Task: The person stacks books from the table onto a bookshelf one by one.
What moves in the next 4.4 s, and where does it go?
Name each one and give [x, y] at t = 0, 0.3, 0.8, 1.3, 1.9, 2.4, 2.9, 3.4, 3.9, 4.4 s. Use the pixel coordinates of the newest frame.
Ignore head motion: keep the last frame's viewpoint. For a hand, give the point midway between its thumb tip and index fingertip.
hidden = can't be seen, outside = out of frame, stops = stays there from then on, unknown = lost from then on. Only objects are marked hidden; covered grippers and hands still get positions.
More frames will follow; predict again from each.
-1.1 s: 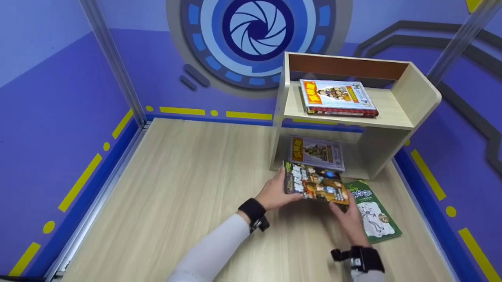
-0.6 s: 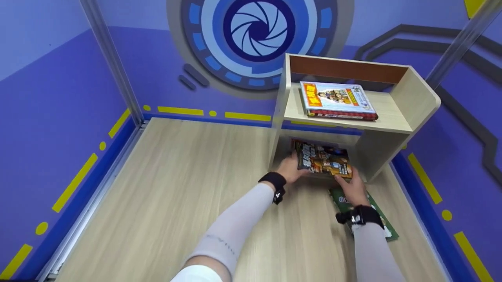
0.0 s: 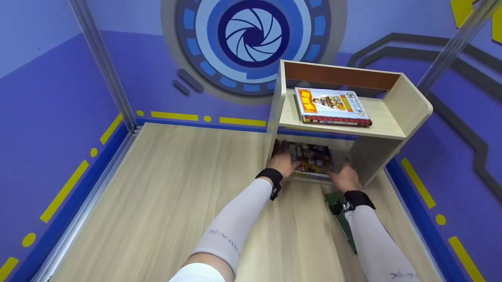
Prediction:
green book with white cartoon panel: [343, 219] [343, 219] [343, 219] [368, 225] [371, 222] [368, 220] [372, 232] [365, 229] [335, 216] [323, 206]
left hand: [295, 157] [300, 165] [313, 203] [315, 214] [335, 201] [332, 200] [325, 215] [305, 207] [286, 201] [274, 191]
right hand: [339, 169] [344, 179] [341, 207] [364, 230] [381, 243] [385, 248] [381, 248] [369, 236] [344, 218] [339, 205]

